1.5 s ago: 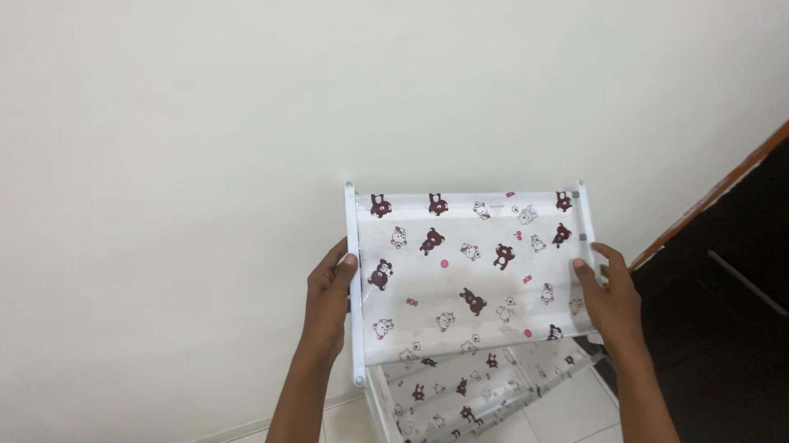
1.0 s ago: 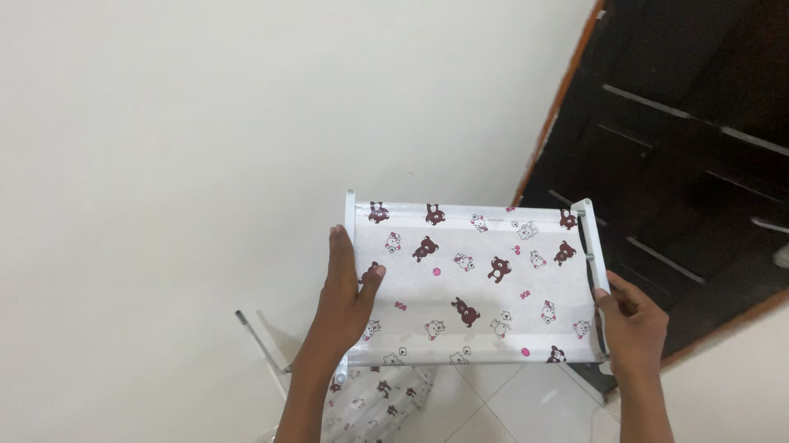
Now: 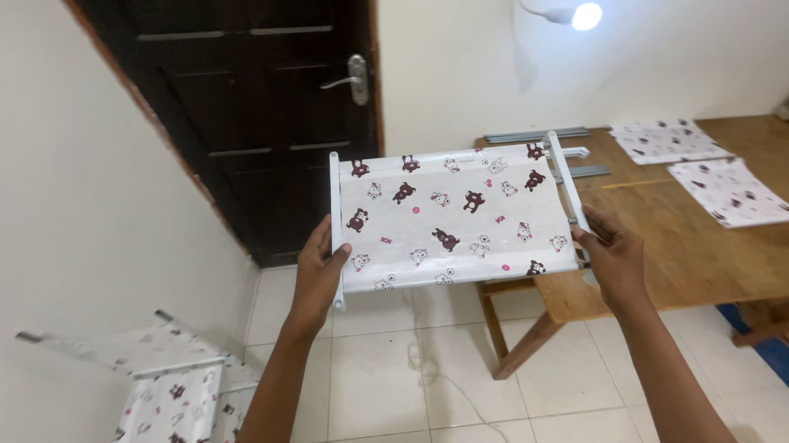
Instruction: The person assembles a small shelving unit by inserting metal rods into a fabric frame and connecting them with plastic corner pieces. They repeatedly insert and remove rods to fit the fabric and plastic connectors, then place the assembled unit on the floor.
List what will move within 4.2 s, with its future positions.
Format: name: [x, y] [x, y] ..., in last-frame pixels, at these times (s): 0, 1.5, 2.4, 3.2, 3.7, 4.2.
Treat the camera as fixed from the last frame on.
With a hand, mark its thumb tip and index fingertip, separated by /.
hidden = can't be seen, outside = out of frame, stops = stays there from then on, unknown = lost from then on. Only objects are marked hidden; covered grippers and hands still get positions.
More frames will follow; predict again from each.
bear-print fabric sheet: [450, 219] [706, 187] [648, 199] [645, 211] [698, 172] [783, 111]
white plastic side connector: [337, 230] [626, 174] [589, 196] [581, 204] [636, 167] [700, 117]
white plastic side connector: [571, 197] outside [710, 195] [702, 195] [771, 161] outside
left hand: [348, 247]/[331, 218] [637, 187]/[625, 176] [606, 215]/[585, 202] [591, 202]/[569, 195] [640, 134]/[633, 138] [719, 76]/[707, 85]
right hand: [576, 232]/[584, 208] outside [724, 213]/[718, 202] [668, 204]/[672, 179] [656, 125]/[644, 130] [721, 77]/[711, 80]

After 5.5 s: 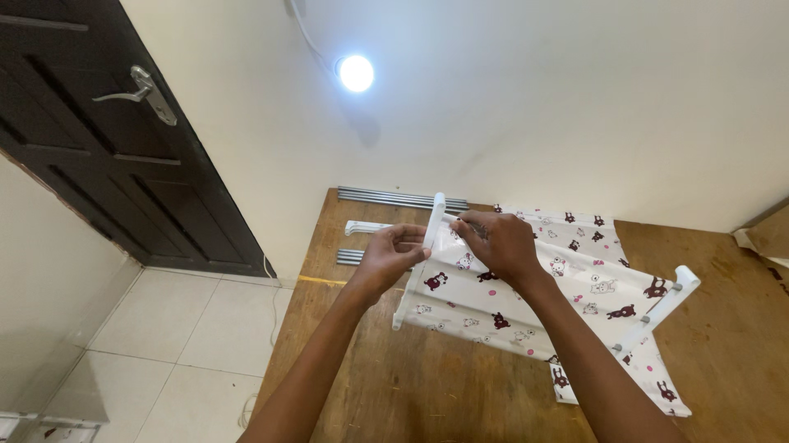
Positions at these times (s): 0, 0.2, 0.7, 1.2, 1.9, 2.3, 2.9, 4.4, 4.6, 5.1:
bear-print fabric sheet: [524, 302] [506, 306] [496, 299] [504, 304] [503, 306] [476, 326] [484, 321] [469, 325] [463, 324] [461, 323]
white plastic side connector: [419, 261] [412, 280] [407, 292] [402, 286] [398, 283] [410, 277] [411, 273] [399, 271] [393, 272] [391, 265]
white plastic side connector: [647, 320] [607, 315] [565, 303] [580, 311] [582, 317] [545, 337] [557, 353] [530, 357] [527, 358] [531, 368]
left hand: [433, 251]/[426, 235] [422, 258]/[418, 255] [413, 256]/[405, 243] [427, 271]/[420, 267] [432, 275]/[427, 263] [420, 287]/[411, 280] [412, 289]/[409, 294] [401, 291]/[405, 290] [405, 298]/[407, 290] [399, 304]/[385, 279]
right hand: [453, 225]/[458, 223] [441, 237]/[445, 238] [422, 282]/[427, 264] [431, 276]/[430, 268] [430, 278]/[430, 270] [433, 272]/[434, 265] [413, 296]/[415, 289] [401, 299]/[403, 295] stops

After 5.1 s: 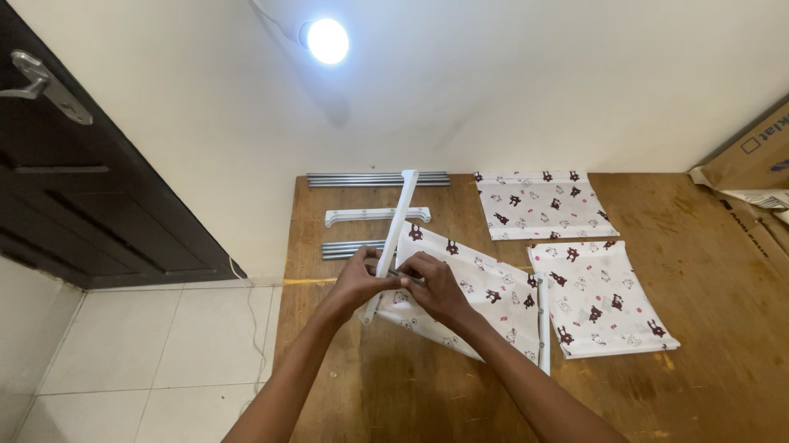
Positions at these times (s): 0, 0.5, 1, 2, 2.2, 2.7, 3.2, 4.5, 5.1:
bear-print fabric sheet: [470, 293] [469, 296] [466, 298] [460, 292] [455, 295] [459, 298] [454, 314] stops
white plastic side connector: [390, 246] [387, 244] [383, 259] [369, 279] [367, 277] [357, 256] [374, 252] [393, 187] [385, 190]
white plastic side connector: [545, 324] [546, 324] [546, 309] [541, 299] [535, 299] [544, 300] stops
metal rod: hidden hidden hidden hidden hidden [371, 327] [461, 342] stops
left hand: [405, 284]/[384, 261] [383, 288]/[379, 275] [374, 308]/[375, 301] [378, 323]/[375, 323] [380, 322]/[377, 320] [371, 310]/[360, 301] [350, 272]/[349, 277] [341, 187]/[344, 191] [319, 225]/[317, 226]
right hand: [403, 277]/[406, 273] [394, 276]/[401, 276] [385, 289]/[387, 281] [380, 327]/[376, 320] [377, 325]/[375, 318] [376, 332]/[370, 323] [412, 263]/[432, 233] [443, 200]/[443, 199] [469, 219]/[472, 212]

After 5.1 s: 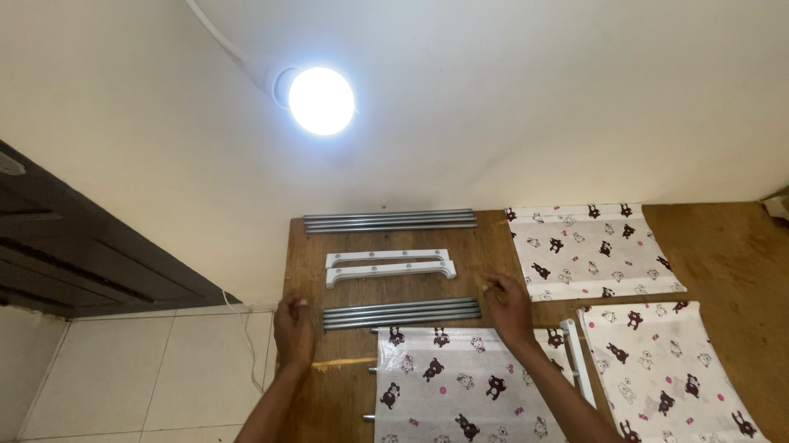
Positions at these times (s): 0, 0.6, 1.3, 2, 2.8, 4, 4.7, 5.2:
bear-print fabric sheet: [469, 388] [458, 377] [381, 381] [330, 381] [160, 401] [523, 353] [585, 301] [561, 253]
white plastic side connector: [581, 369] [556, 366] [554, 367] [534, 398] stops
left hand: [303, 301]/[301, 297] [373, 392]/[359, 393] [289, 398]/[281, 399] [214, 395]/[205, 382] outside [411, 414]/[414, 369] [553, 289]/[527, 251] [554, 271]/[531, 244]
right hand: [485, 288]/[488, 277] [564, 389]/[574, 367] [558, 396]/[567, 363] [456, 385]/[466, 346] [457, 380]/[469, 339] [731, 392]/[748, 319] [715, 308]/[714, 273] [648, 252]/[647, 239]

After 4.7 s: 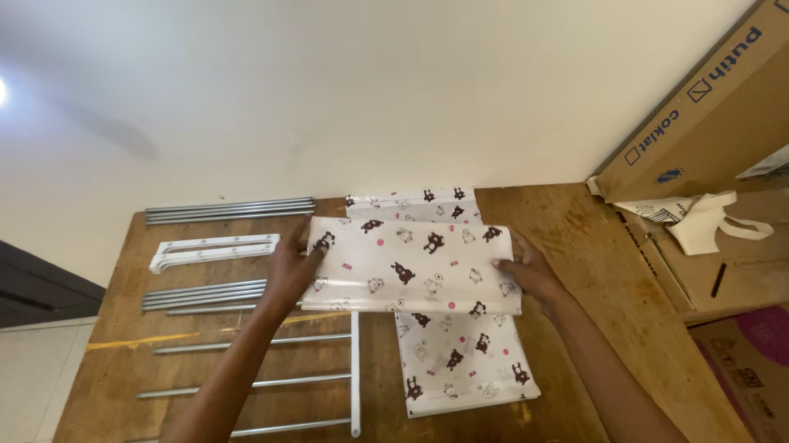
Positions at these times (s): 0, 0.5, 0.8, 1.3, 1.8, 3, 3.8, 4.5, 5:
bear-print fabric sheet: [413, 265] [424, 217] [425, 220] [419, 219] [416, 211] stops
white plastic side connector: [355, 369] [355, 369] [355, 369] [355, 369] [355, 369] [341, 374] [367, 355] [378, 355] [378, 355]
metal rod: [240, 310] [240, 310] [240, 310] [240, 310] [240, 310] [161, 339] [80, 369] [25, 359] [137, 296]
left hand: [323, 251]/[306, 217] [371, 236]/[355, 212] [389, 262]/[385, 248] [385, 260]/[381, 237] [345, 271]/[341, 255] [293, 323]/[293, 322] [250, 322]/[231, 331] [203, 306]/[193, 289] outside
right hand: [494, 263]/[508, 230] [487, 215]/[492, 202] [488, 210]/[499, 197] [454, 237]/[457, 218] [424, 270]/[427, 246] [316, 315]/[314, 321] [332, 307]/[331, 316] [233, 280]/[237, 282] [344, 255]/[342, 252]

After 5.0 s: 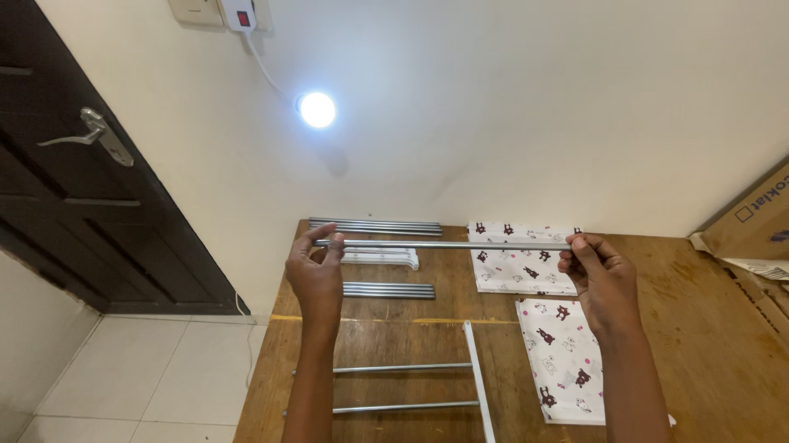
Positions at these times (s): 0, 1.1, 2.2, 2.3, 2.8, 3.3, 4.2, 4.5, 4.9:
white plastic side connector: [480, 388] [480, 388] [480, 388] [480, 388] [475, 381] [503, 314] [518, 285] [518, 307] [473, 347]
metal rod: [446, 245] [392, 230] [371, 229] stops
metal rod: [382, 368] [382, 368] [382, 368] [382, 368] [379, 359] [401, 281] [375, 258] [340, 260] [370, 271]
metal rod: [382, 407] [382, 407] hidden hidden [385, 395] [400, 321] [375, 318] [430, 305] [380, 358]
metal rod: hidden hidden hidden hidden hidden [403, 362] [379, 370] [419, 344] [378, 399]
left hand: [341, 238]/[332, 229] [312, 241]/[302, 227] [311, 239]/[308, 237] [310, 253]/[302, 242] [354, 347]/[357, 343] [396, 299]/[395, 285] [504, 259]/[492, 266] [480, 257]/[454, 264] [453, 282]/[474, 271]
right hand: [580, 239]/[572, 240] [481, 247]/[483, 238] [453, 251]/[461, 244] [460, 264]/[465, 255] [465, 357]/[471, 357] [503, 295]/[499, 293] [519, 269]/[509, 262] [519, 291]/[517, 284] [470, 328]/[467, 326]

